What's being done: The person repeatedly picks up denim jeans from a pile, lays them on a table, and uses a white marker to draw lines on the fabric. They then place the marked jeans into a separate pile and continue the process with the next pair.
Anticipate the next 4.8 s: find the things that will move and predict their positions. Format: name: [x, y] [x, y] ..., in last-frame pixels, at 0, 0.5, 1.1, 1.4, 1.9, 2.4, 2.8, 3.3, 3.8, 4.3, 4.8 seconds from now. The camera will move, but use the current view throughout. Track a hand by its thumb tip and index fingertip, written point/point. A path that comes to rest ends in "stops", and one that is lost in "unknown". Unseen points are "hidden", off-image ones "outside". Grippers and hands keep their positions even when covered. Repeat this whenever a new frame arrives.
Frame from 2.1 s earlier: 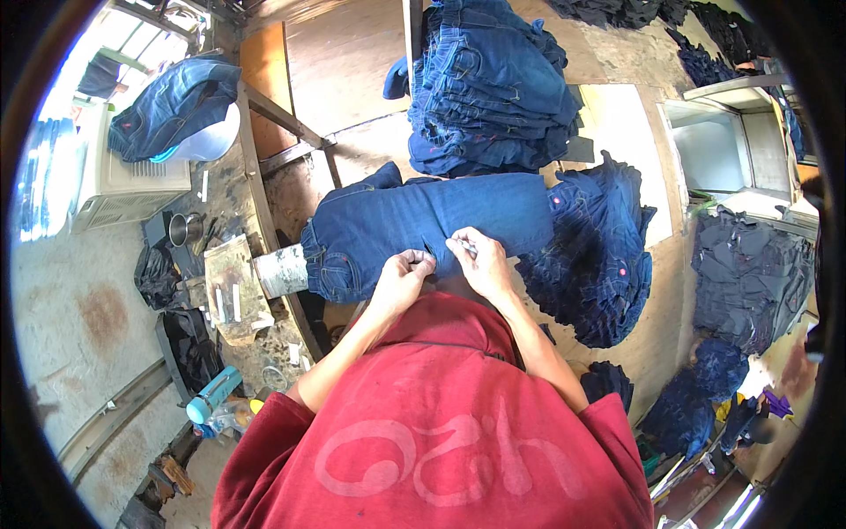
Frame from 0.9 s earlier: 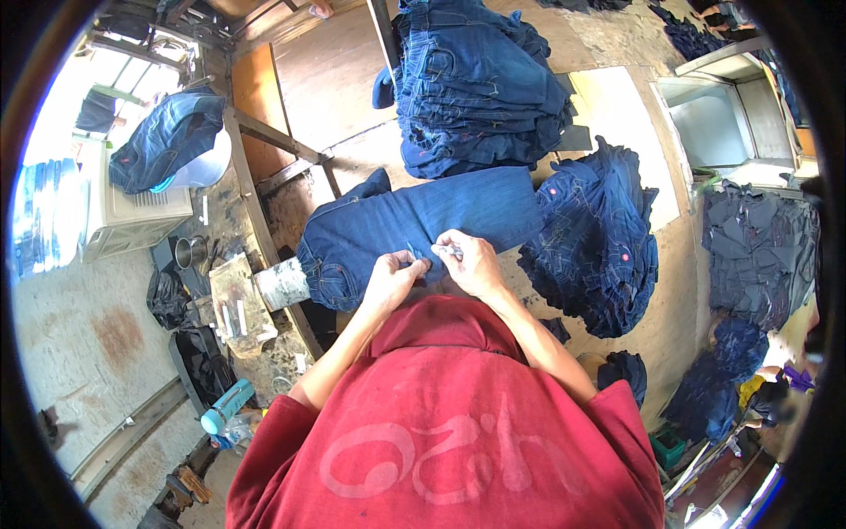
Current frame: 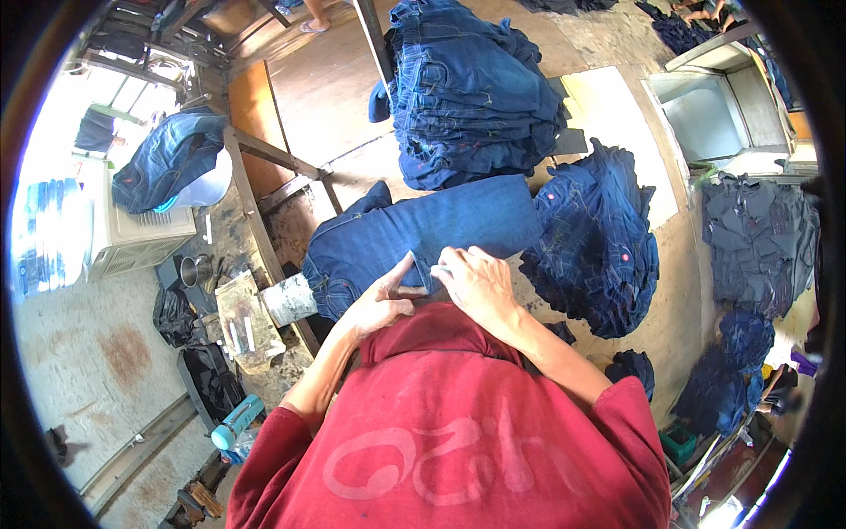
blue denim jeans: [420, 235] [423, 244] [501, 213] [609, 101] [465, 75] stops
blue denim jeans: [595, 231] [595, 231] [595, 231] [595, 231] [595, 231] [625, 221] [574, 186] [418, 249] [460, 233] [480, 227] [454, 238]
small white marker: [439, 270] [543, 225] [658, 202] [650, 229] [637, 263] [657, 237] [553, 226] [550, 248] [598, 225] [645, 193] [507, 192]
left hand: [409, 310]/[408, 253] [339, 255]/[336, 247] [417, 204]/[427, 201] [560, 33]/[561, 33] [325, 54]/[313, 53] [603, 239]/[596, 257] [539, 154]/[552, 156] [311, 232]/[321, 228] [404, 228]/[395, 204] [540, 251]/[555, 222] [545, 263]/[549, 230]
right hand: [436, 270]/[448, 265] [522, 219]/[530, 224] [646, 179]/[641, 186] [781, 149]/[776, 151] [642, 277]/[642, 261] [640, 244]/[657, 237] [555, 239]/[564, 221] [534, 232]/[523, 243] [589, 194]/[582, 196] [595, 169]/[606, 166] [491, 189]/[496, 185]

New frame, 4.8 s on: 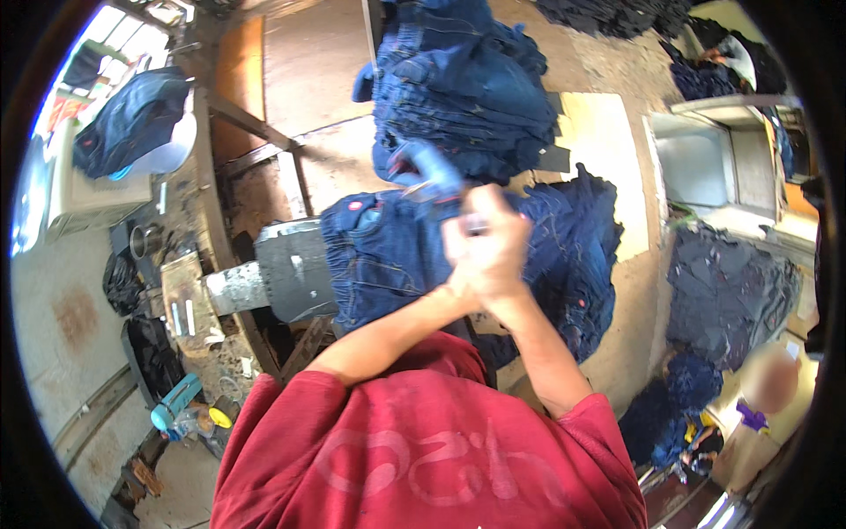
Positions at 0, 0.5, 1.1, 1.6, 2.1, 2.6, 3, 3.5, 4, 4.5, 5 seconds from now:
blue denim jeans: [410, 249] [376, 260] [387, 261] [393, 256] [394, 260] [394, 263] [395, 264] [398, 261] [399, 261] [378, 260] [379, 262]
small white marker: [475, 225] [567, 260] [416, 230] [423, 262] [422, 239] [424, 238] [425, 237] [426, 227] [430, 231] [523, 273] [541, 244]
left hand: [501, 291]/[512, 259] [327, 279]/[297, 229] [460, 198]/[433, 189] [453, 175]/[451, 158] [453, 177]/[449, 160] [453, 181]/[446, 164] [452, 178]/[446, 166] [451, 177]/[445, 163] [452, 176]/[446, 164] [316, 257]/[320, 238] [362, 241]/[350, 198]
right hand: [458, 218]/[464, 215] [565, 256]/[566, 260] [416, 241]/[417, 232] [422, 263]/[424, 250] [421, 247]/[421, 238] [425, 241]/[425, 243] [427, 240]/[426, 240] [425, 234]/[427, 237] [434, 235]/[437, 238] [514, 253]/[514, 280] [535, 242]/[537, 250]

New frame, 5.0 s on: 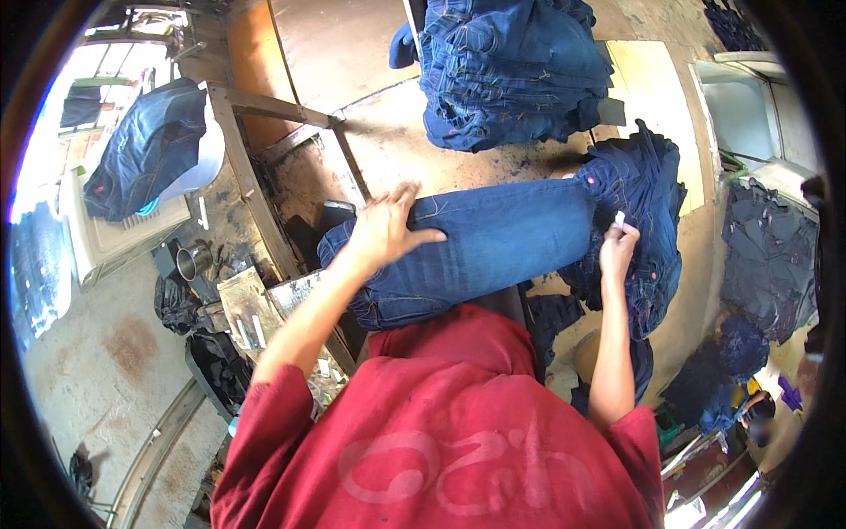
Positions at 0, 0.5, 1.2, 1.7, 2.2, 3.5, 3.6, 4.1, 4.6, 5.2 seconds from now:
blue denim jeans: [456, 247] [453, 237] [458, 234] [456, 227] [456, 231] [457, 234] [457, 231] [457, 232] [444, 239] [452, 243]
small white marker: [619, 220] [432, 232] [437, 233] [441, 228] [440, 244] [447, 245] [448, 248] [443, 249] [468, 257] [523, 266]
left hand: [441, 234]/[421, 188] [435, 223]/[427, 211] [438, 219]/[435, 208] [438, 218]/[425, 211] [437, 218]/[425, 212] [437, 213]/[428, 204] [437, 213]/[429, 204] [438, 211]/[423, 209] [387, 227]/[348, 200] [392, 287]/[406, 274]
right hand: [613, 218]/[614, 225] [435, 246]/[433, 240] [438, 245]/[438, 241] [439, 242]/[441, 240] [440, 248]/[441, 244] [447, 254]/[448, 250] [447, 254]/[448, 250] [442, 254]/[442, 251] [463, 260]/[467, 252] [498, 248]/[510, 268]

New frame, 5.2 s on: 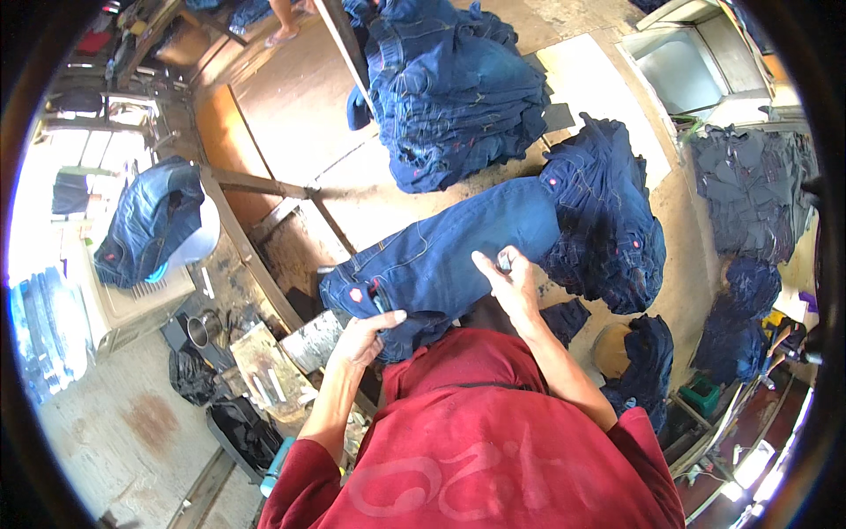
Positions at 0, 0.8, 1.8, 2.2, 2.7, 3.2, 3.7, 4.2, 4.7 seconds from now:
blue denim jeans: [436, 262] [436, 265] [432, 268] [432, 271] [430, 270] [428, 268] [435, 268] [449, 244] [445, 251]
small white marker: [504, 263] [481, 277] [471, 280] [438, 330] [442, 323] [427, 306] [470, 264] [506, 250] [520, 245]
left hand: [391, 311]/[402, 300] [405, 332]/[415, 317] [401, 340]/[408, 326] [398, 344]/[405, 322] [401, 347]/[406, 320] [398, 346]/[404, 323] [386, 333]/[387, 309] [469, 265]/[460, 255] [502, 267]/[488, 259]
right hand: [477, 253]/[493, 269] [457, 270]/[475, 292] [448, 276]/[467, 294] [439, 333]/[449, 331] [442, 323]/[455, 325] [424, 309]/[440, 310] [475, 266]/[487, 264] [503, 247]/[509, 239] [519, 245]/[519, 238]

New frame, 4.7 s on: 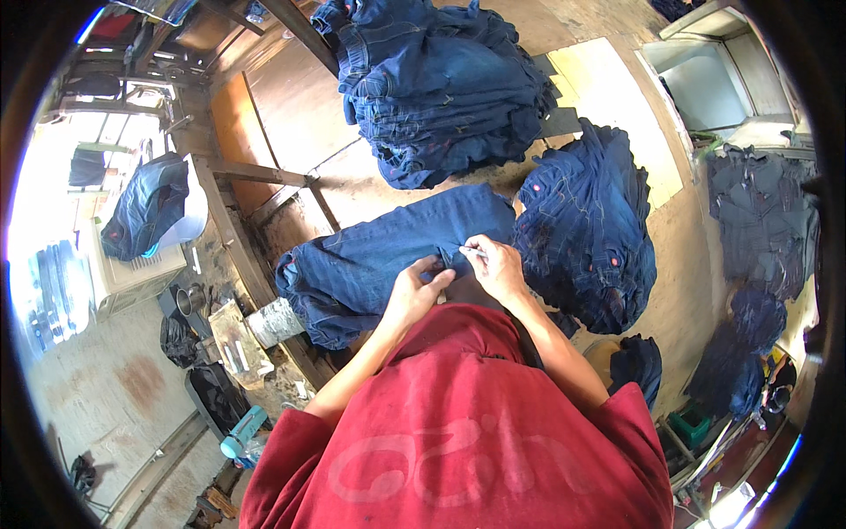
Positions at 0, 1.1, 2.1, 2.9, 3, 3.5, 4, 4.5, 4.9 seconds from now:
blue denim jeans: [394, 251] [397, 252] [443, 238] [400, 235] [378, 254] [380, 268] [375, 254] stops
small white marker: [469, 251] [465, 264] [573, 178] [500, 227] [482, 240] [399, 294] [375, 270] [376, 264] [373, 258]
left hand: [445, 272]/[435, 263] [442, 267]/[445, 278] [386, 297]/[379, 270] [306, 232]/[330, 219] [268, 270]/[293, 259] [279, 296]/[259, 284] [402, 211]/[379, 221] [399, 195]/[382, 210] [398, 194]/[382, 210]
right hand: [468, 251]/[469, 244] [464, 265]/[466, 259] [559, 168]/[561, 187] [393, 310]/[401, 295] [329, 347]/[337, 328] [392, 298]/[396, 280] [378, 278]/[376, 270] [378, 276]/[376, 266] [377, 266]/[374, 260]

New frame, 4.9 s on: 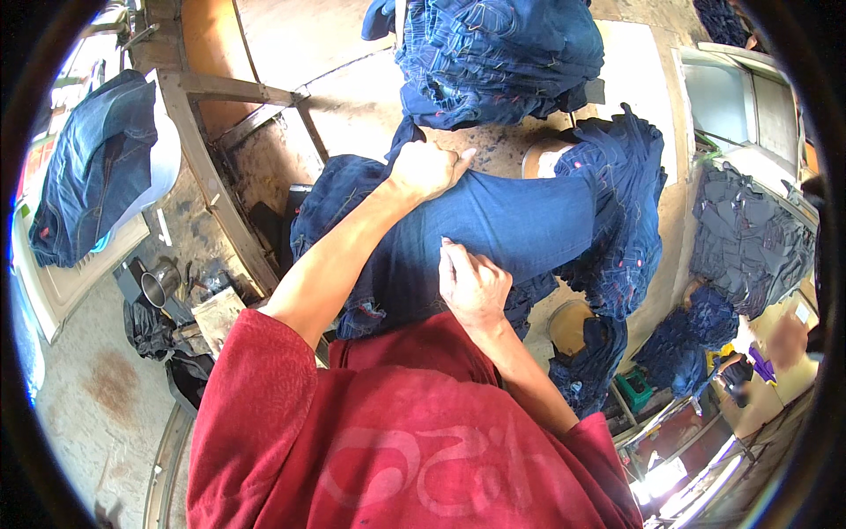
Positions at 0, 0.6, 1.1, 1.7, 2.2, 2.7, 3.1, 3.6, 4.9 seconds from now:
blue denim jeans: [443, 227] [445, 238] [446, 237] [445, 236] [445, 235] [445, 239] [449, 242] [452, 240] [462, 254]
small white marker: [446, 242] [460, 277] [460, 269] [458, 254] [463, 259] [459, 253] [498, 256] [499, 259] [509, 275]
left hand: [473, 159]/[442, 170] [474, 159]/[443, 171] [473, 159]/[443, 172] [473, 161]/[442, 171] [474, 160]/[443, 171] [424, 270]/[418, 260] [438, 279]/[432, 269] [463, 283]/[450, 261] [452, 292]/[453, 299]
right hand: [449, 253]/[448, 247] [459, 279]/[459, 273] [460, 272]/[459, 267] [461, 266]/[462, 267] [464, 267]/[468, 267] [457, 252]/[467, 248] [479, 249]/[485, 248] [475, 259]/[480, 253] [485, 276]/[486, 273]

